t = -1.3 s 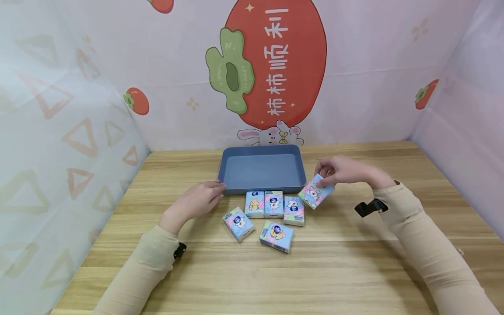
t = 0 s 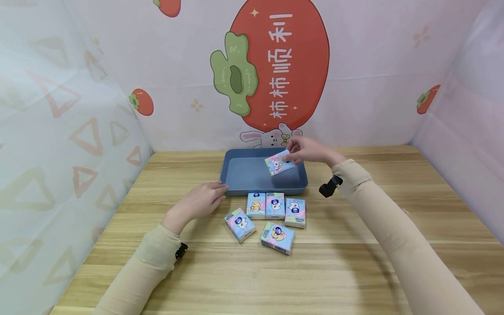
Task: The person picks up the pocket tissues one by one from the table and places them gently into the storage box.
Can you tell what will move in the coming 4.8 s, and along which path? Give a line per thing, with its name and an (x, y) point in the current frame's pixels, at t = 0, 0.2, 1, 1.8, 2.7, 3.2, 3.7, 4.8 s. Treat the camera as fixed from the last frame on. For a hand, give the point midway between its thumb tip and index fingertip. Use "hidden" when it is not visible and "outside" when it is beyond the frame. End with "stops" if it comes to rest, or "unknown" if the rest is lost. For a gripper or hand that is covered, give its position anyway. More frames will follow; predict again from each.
pastel blue pocket tissue pack with white and pink cartoon: (280, 163) (275, 161) (262, 155) (258, 159) (250, 160) (246, 160) (242, 160) (239, 161)
right hand: (282, 156) (277, 154) (263, 150) (258, 155) (252, 157) (249, 159) (247, 158) (245, 159)

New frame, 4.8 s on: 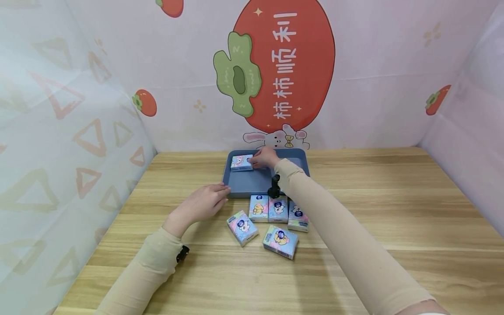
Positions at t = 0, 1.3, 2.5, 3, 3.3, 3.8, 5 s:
right hand: (248, 161) (247, 161) (260, 163) (267, 170) (274, 174) (286, 187) (293, 209)

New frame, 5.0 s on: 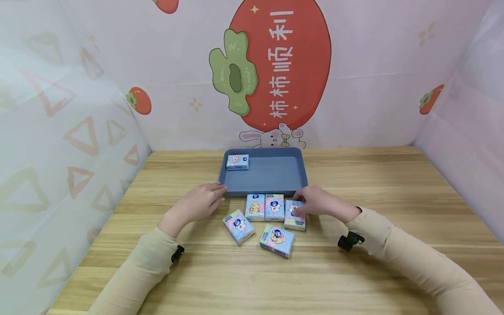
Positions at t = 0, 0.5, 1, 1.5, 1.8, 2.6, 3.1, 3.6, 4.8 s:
pastel blue pocket tissue pack with white cartoon: (295, 214) (295, 215) (295, 215) (295, 215) (295, 215) (296, 216) (297, 215) (297, 215) (296, 198)
right hand: (290, 208) (290, 209) (290, 208) (290, 208) (290, 207) (291, 208) (291, 207) (293, 207) (295, 189)

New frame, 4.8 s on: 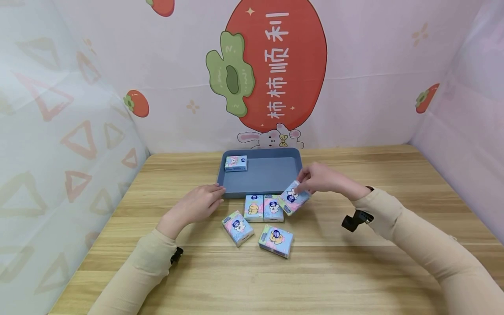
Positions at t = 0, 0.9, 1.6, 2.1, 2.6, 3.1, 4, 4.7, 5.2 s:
pastel blue pocket tissue pack with white cartoon: (294, 198) (284, 177) (274, 166) (271, 160) (267, 157) (266, 157) (260, 160) stops
right hand: (293, 189) (286, 170) (277, 161) (274, 156) (271, 154) (269, 152) (263, 154) stops

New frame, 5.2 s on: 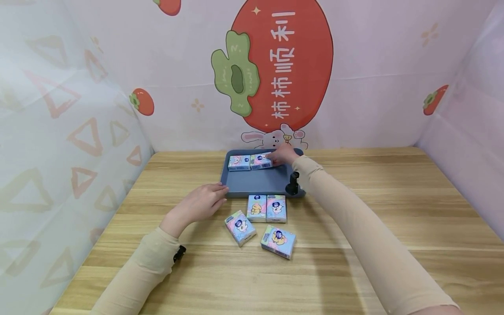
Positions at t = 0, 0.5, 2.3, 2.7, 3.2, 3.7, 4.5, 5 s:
right hand: (266, 156) (266, 156) (268, 158) (268, 160) (268, 168) (271, 185) (276, 220) (281, 238)

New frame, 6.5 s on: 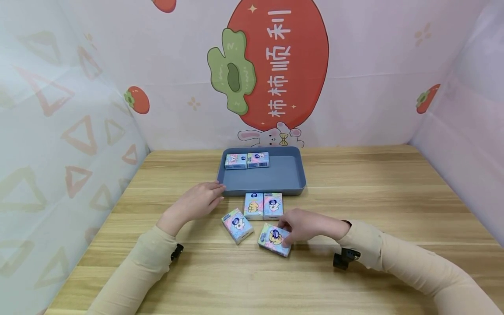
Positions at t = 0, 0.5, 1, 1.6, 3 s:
pastel blue pocket tissue pack with yellow cartoon: (276, 239) (276, 239) (277, 238) (276, 222) (281, 177)
right hand: (279, 240) (278, 241) (279, 237) (278, 219) (284, 173)

